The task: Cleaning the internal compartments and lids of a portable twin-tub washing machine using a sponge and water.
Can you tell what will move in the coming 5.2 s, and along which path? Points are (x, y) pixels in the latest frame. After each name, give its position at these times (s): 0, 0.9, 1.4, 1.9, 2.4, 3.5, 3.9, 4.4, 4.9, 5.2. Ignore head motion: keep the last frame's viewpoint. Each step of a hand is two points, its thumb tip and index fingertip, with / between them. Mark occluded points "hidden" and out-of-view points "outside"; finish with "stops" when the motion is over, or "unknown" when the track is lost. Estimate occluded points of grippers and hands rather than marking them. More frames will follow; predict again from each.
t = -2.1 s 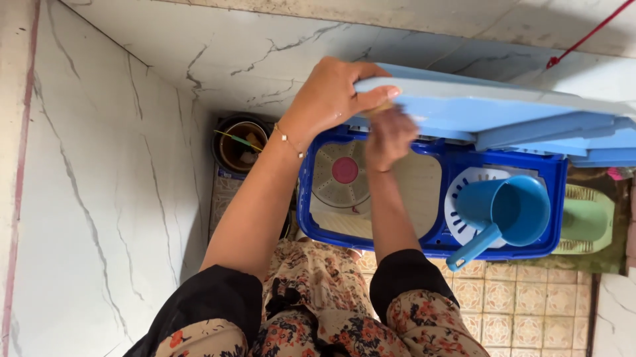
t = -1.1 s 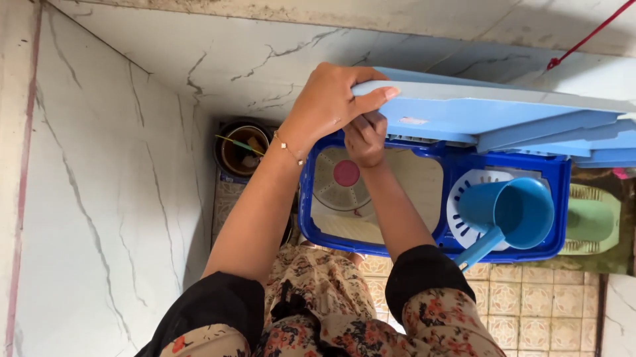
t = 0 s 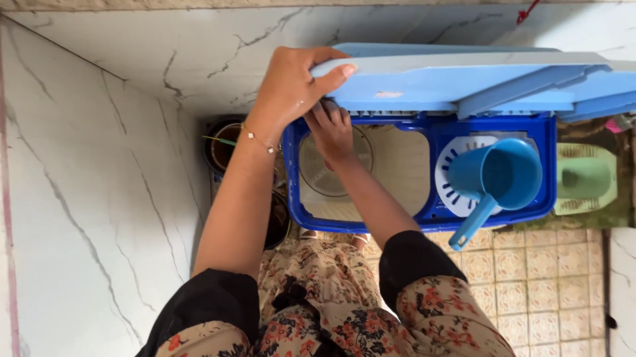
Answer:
yellow-brown sponge: (323, 105) (406, 115) (367, 111) (327, 107) (307, 127) (547, 75) (470, 104) (448, 113) (459, 114) (453, 111)
light blue wash tub lid: (449, 83) (448, 84) (448, 80) (456, 84) (465, 81) (472, 85) (481, 79) (471, 79) (464, 82) (465, 81)
left hand: (351, 69)/(341, 60) (364, 69)/(353, 59) (361, 71)/(350, 61) (364, 73)/(353, 64) (365, 67)/(354, 63) (368, 75)/(360, 66) (366, 79)/(363, 64) (366, 79)/(361, 66) (361, 78)/(354, 67) (367, 83)/(362, 70)
right hand: (313, 122)/(303, 103) (398, 121)/(416, 103) (312, 124)/(307, 112) (322, 126)/(321, 108) (316, 114)/(313, 98) (531, 87)/(563, 78) (464, 113)/(483, 102) (454, 115)/(467, 106) (458, 124)/(472, 108) (448, 117)/(466, 104)

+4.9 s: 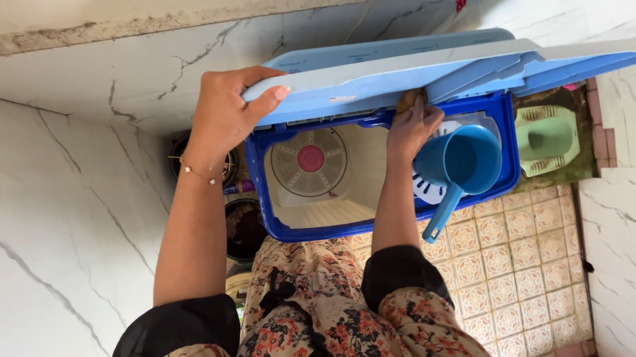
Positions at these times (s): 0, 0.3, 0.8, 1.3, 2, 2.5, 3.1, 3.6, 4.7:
yellow-brown sponge: (409, 101) (404, 99) (319, 110) (374, 139) (392, 111) (398, 110) (403, 112) (388, 125) (394, 116)
right hand: (410, 112)/(421, 94) (400, 105)/(415, 90) (316, 127)/(322, 113) (386, 138)/(383, 128) (391, 111)/(397, 97) (393, 117)/(402, 99) (396, 118)/(408, 102) (393, 126)/(393, 121) (392, 123)/(406, 109)

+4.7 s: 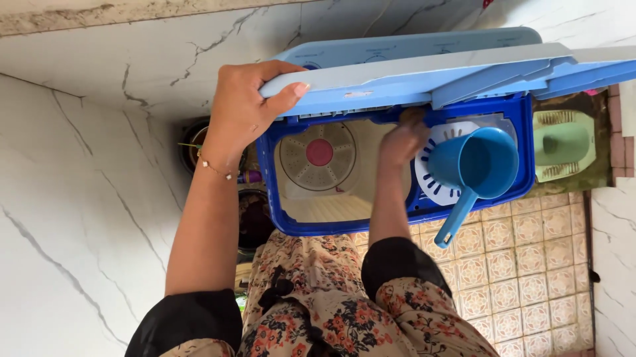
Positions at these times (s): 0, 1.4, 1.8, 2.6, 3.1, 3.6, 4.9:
yellow-brown sponge: (410, 118) (411, 168) (412, 124) (399, 207) (363, 214) (398, 210) (315, 222)
light blue wash tub lid: (409, 81) (404, 80) (404, 89) (367, 97) (356, 104) (346, 87) (346, 87)
left hand: (305, 85)/(301, 70) (306, 88)/(300, 75) (302, 96)/(296, 83) (292, 95)/(273, 84) (280, 95)/(266, 91) (290, 113)/(267, 94) (254, 193)/(254, 178)
right hand: (408, 125)/(423, 111) (409, 181)/(421, 167) (411, 137)/(424, 118) (407, 217)/(410, 207) (371, 219)/(367, 212) (410, 219)/(405, 208) (323, 226)/(315, 219)

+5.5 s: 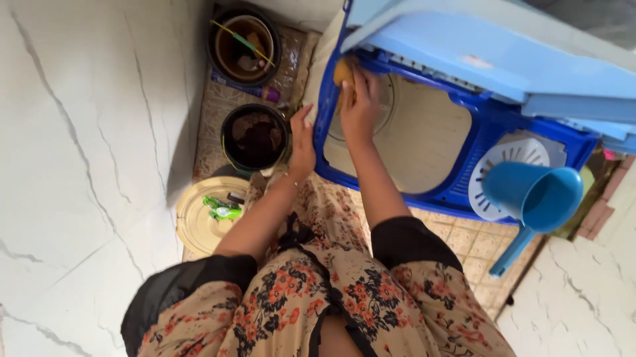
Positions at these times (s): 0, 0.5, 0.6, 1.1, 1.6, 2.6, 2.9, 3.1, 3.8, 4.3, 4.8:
yellow-brown sponge: (344, 72) (323, 87) (326, 71) (317, 125) (317, 149) (393, 208) (423, 213) (419, 188) (362, 56) (455, 101) (453, 104)
light blue wash tub lid: (492, 55) (492, 55) (492, 55) (492, 55) (492, 55) (492, 55) (492, 55) (492, 55) (491, 80) (497, 75) (514, 74)
left hand: (305, 122)/(309, 106) (308, 122)/(307, 103) (307, 121)/(304, 104) (299, 122)/(290, 104) (296, 111)/(287, 98) (326, 119)/(317, 105) (332, 118)/(324, 102) (330, 107)/(323, 88) (336, 51)/(344, 21) (347, 48)/(352, 13) (346, 43)/(350, 14)
right hand: (346, 89)/(355, 74) (338, 97)/(329, 80) (335, 81)/(328, 62) (330, 129)/(317, 120) (317, 158)/(312, 149) (382, 212)/(380, 208) (428, 220)/(424, 214) (432, 188)/(447, 171) (351, 68)/(358, 46) (461, 103)/(469, 93) (445, 104)/(477, 97)

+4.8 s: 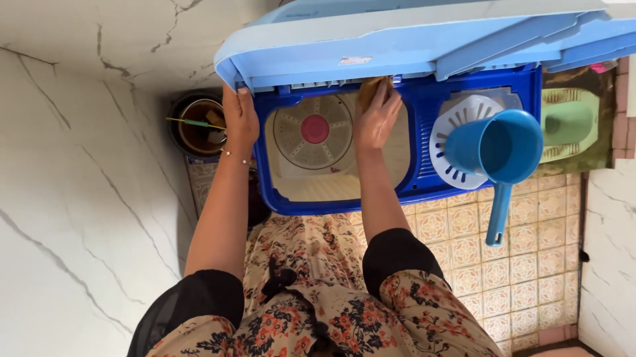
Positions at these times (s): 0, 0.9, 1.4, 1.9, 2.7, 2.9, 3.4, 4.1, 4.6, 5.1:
yellow-brown sponge: (372, 91) (369, 88) (347, 94) (343, 97) (348, 99) (445, 115) (480, 130) (367, 80) (353, 84) (350, 77)
light blue wash tub lid: (393, 47) (390, 40) (389, 47) (380, 44) (386, 44) (381, 37) (385, 42) (387, 38) stops
left hand: (243, 87)/(240, 63) (239, 80)/(237, 59) (237, 83)/(231, 58) (235, 82)/(224, 55) (244, 74)/(249, 63) (241, 74)/(240, 56) (239, 75)/(237, 62) (240, 75)/(235, 59) stops
right hand: (366, 94)/(387, 77) (362, 96)/(374, 77) (343, 102)/(357, 80) (345, 109)/(348, 82) (355, 105)/(361, 88) (439, 118)/(458, 105) (476, 136)/(487, 120) (359, 85)/(362, 75) (355, 84)/(358, 78) (349, 86)/(352, 78)

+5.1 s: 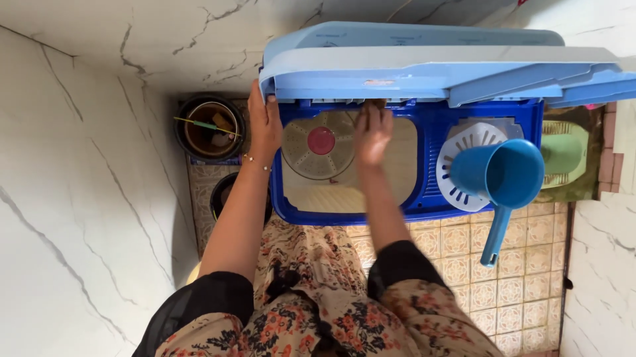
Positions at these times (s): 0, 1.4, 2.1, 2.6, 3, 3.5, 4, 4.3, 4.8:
yellow-brown sponge: (374, 105) (301, 104) (303, 119) (301, 97) (430, 99) (342, 100) (451, 117) (518, 174) (528, 170)
left hand: (272, 95)/(268, 78) (272, 91)/(273, 82) (275, 91)/(277, 83) (277, 94)/(277, 83) (286, 93)/(285, 81) (294, 92)/(290, 75) (299, 95)/(296, 74) (307, 133)/(295, 124) (344, 141)/(343, 135)
right hand: (372, 113)/(377, 106) (301, 120)/(303, 103) (309, 127)/(310, 115) (308, 115)/(308, 97) (414, 107)/(422, 94) (344, 111)/(342, 100) (458, 119)/(468, 104) (523, 167)/(536, 159) (517, 174)/(525, 158)

